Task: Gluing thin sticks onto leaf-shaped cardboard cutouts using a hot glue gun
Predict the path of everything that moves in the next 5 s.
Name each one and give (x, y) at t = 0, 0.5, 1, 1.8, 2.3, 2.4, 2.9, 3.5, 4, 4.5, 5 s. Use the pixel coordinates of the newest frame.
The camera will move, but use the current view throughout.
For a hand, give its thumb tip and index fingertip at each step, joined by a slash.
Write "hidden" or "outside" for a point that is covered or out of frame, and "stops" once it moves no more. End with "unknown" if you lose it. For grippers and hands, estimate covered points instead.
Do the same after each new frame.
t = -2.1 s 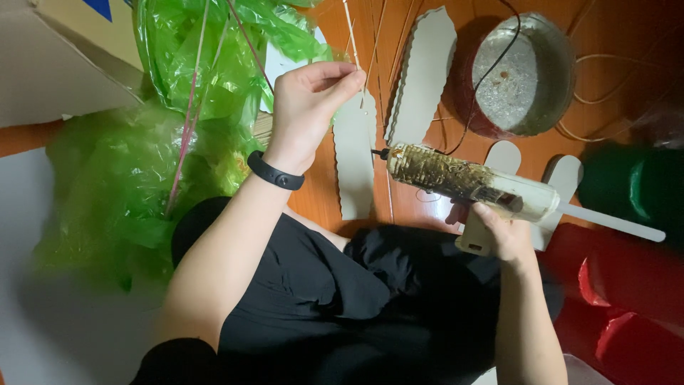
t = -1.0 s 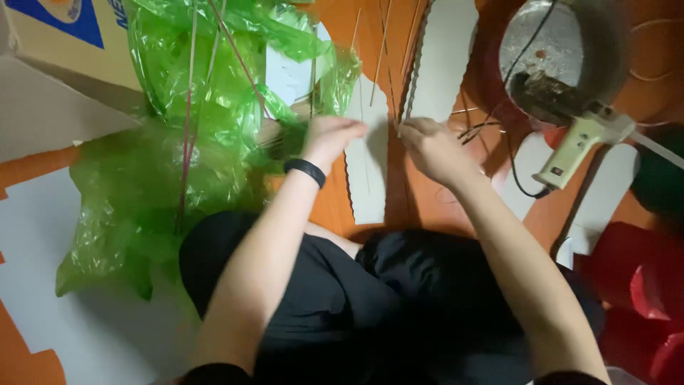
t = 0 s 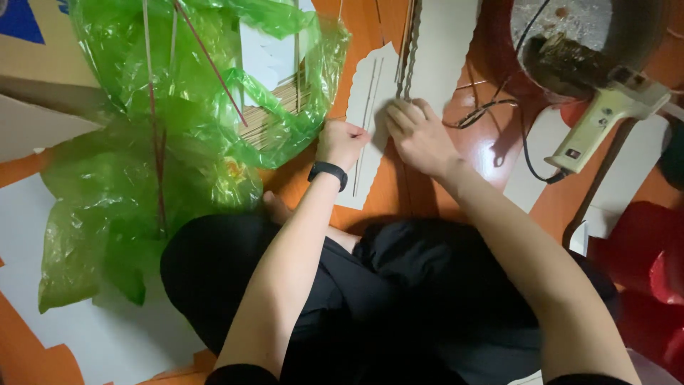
left hand: (368, 136)/(367, 132) (366, 138)/(366, 135) (364, 140)/(365, 137) (359, 145)/(356, 142) (361, 143)/(357, 139) (361, 142)/(357, 130) (362, 144)/(373, 112) (361, 148)/(368, 122) (358, 151)/(364, 123) (359, 167)/(365, 124) (354, 178)/(361, 115)
right hand: (397, 129)/(388, 118) (398, 134)/(383, 116) (395, 130)/(377, 117) (396, 133)/(381, 122) (374, 191)/(357, 180) (374, 190)/(358, 180) (371, 186)/(357, 180) (389, 118)/(378, 94) (403, 91)/(380, 76) (410, 95)/(381, 73) (401, 118)/(397, 102)

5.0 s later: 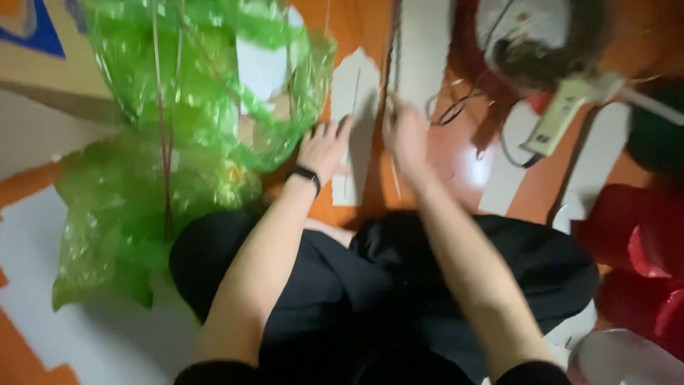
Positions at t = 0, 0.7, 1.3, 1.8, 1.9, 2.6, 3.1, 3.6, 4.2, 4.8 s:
thin bamboo stick: (352, 130) (401, 150) (503, 157) hidden hidden hidden hidden hidden hidden hidden
leaf-shaped cardboard cutout: (353, 128) (402, 141) (508, 149) outside outside hidden hidden hidden hidden hidden
leaf-shaped cardboard cutout: hidden hidden (425, 118) (380, 106) (357, 114) (351, 145) (349, 130) (354, 148) stops
thin red stick: hidden hidden hidden hidden hidden hidden hidden hidden (363, 55) (349, 91)
left hand: (347, 176)/(350, 117) (395, 164)/(391, 154) (421, 184)/(405, 183) (372, 156)/(370, 137) (357, 146)/(355, 129) (348, 160)/(347, 136) (362, 162)/(360, 151) (394, 174)/(390, 153) (350, 90)/(354, 72) (357, 133)/(359, 109)
right hand: (387, 116)/(382, 103) (424, 162)/(424, 151) (498, 190)/(509, 193) outside outside (589, 276)/(583, 291) (380, 52)/(388, 40) (374, 22)/(381, 14) (372, 117)/(372, 125) (551, 98)/(542, 113)

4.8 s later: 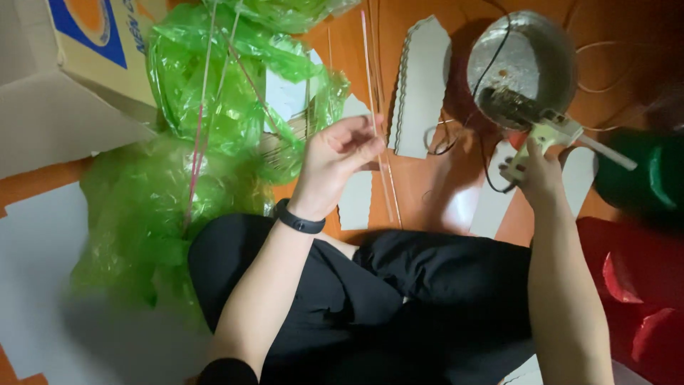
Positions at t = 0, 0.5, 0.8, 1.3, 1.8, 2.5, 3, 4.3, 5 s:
hot glue gun: (537, 124) (638, 122) (601, 128) (572, 154) (519, 151) (506, 156) (527, 143) (521, 179) (481, 186)
thin red stick: (376, 112) (367, 119) (368, 120) (373, 125) (377, 127) (375, 125) (378, 127) (346, 114) (345, 118)
left hand: (382, 146)/(382, 128) (375, 144)/(370, 135) (378, 149)/(370, 139) (381, 148)/(375, 139) (384, 150)/(379, 141) (383, 150)/(380, 139) (384, 151)/(381, 140) (362, 135)/(351, 130) (360, 129)/(349, 124)
right hand: (530, 139)/(522, 152) (595, 142)/(592, 144) (593, 164)/(558, 140) (571, 185)/(571, 150) (528, 176)/(540, 155) (513, 173)/(500, 173) (529, 156)/(522, 151) (526, 196)/(525, 165) (474, 202)/(489, 178)

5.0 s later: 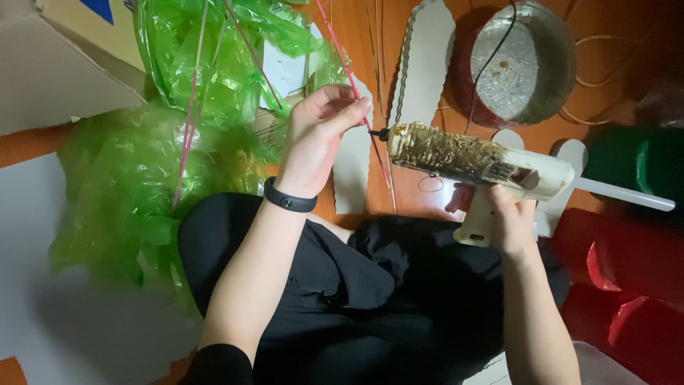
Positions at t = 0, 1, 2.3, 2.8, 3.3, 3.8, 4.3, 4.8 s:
hot glue gun: (483, 169) (485, 190) (549, 112) (550, 104) stops
thin red stick: (354, 88) (347, 91) (358, 127) (347, 137) (346, 140) (359, 144) stops
left hand: (370, 100)/(357, 94) (356, 96)/(347, 90) (363, 124)/(357, 120) (349, 146)/(347, 141) (346, 149)/(346, 145) (359, 155)/(360, 151) (354, 159)/(355, 154) (354, 159)/(356, 154)
right hand: (475, 184)/(491, 161) (496, 201)/(475, 201) (575, 114)/(564, 134) (378, 156)/(371, 150) (368, 154)/(362, 142) (381, 165)/(374, 146) (379, 148)/(371, 133) (375, 143)/(365, 126)

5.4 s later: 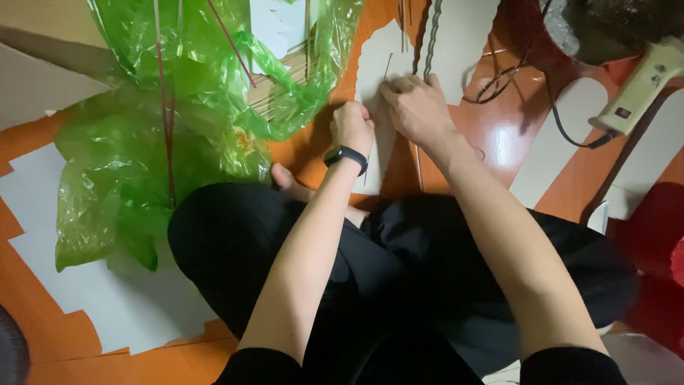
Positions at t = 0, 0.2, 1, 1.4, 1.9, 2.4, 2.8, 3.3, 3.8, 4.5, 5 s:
leaf-shaped cardboard cutout: (378, 107) (378, 107) (378, 107) (378, 107) (384, 123) (394, 122) (493, 268) (583, 350) outside hidden hidden
thin red stick: (376, 118) (379, 122) (377, 119) (376, 117) (380, 117) (385, 118) (431, 175) (466, 215) hidden hidden hidden
left hand: (367, 124)/(369, 120) (363, 119)/(368, 116) (375, 120)/(363, 108) (375, 120)/(360, 107) (374, 118)/(350, 94) (374, 108)/(366, 100) (426, 197)/(416, 185) (456, 235)/(458, 221) outside/(613, 349) (409, 228)/(394, 227) (388, 215)/(387, 200)
right hand: (393, 105)/(384, 95) (398, 124)/(390, 108) (386, 170)/(367, 160) (391, 175)/(373, 163) (387, 171)/(382, 159) (390, 127)/(389, 124) (453, 167)/(451, 154) (488, 201)/(501, 202) outside outside (402, 29)/(411, 19)

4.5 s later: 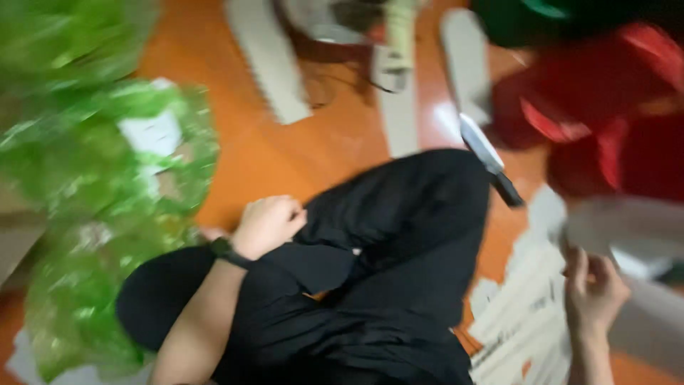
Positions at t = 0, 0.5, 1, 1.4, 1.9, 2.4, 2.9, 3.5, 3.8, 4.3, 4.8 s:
pale bamboo stick: hidden hidden (178, 69) (191, 80) (197, 89) hidden hidden hidden (192, 55) (210, 57) (220, 51)
left hand: (302, 213)/(296, 220) (289, 214)/(286, 204) (275, 210)/(278, 199) (271, 206)/(273, 198) (272, 209)/(275, 206) (183, 139)/(186, 134) (184, 145)/(184, 143) (162, 143)/(164, 138) (193, 116)/(200, 115) (211, 94)/(216, 102) (244, 91)/(238, 91)
right hand: (580, 252)/(569, 255) (242, 89)/(244, 80) (239, 70)/(234, 56) (203, 71)/(207, 69) (192, 76)/(202, 81) (229, 104)/(234, 91) (240, 117)/(242, 114) (234, 133)/(244, 130) (224, 107)/(232, 112) (241, 59)/(244, 70) (247, 78)/(255, 77)

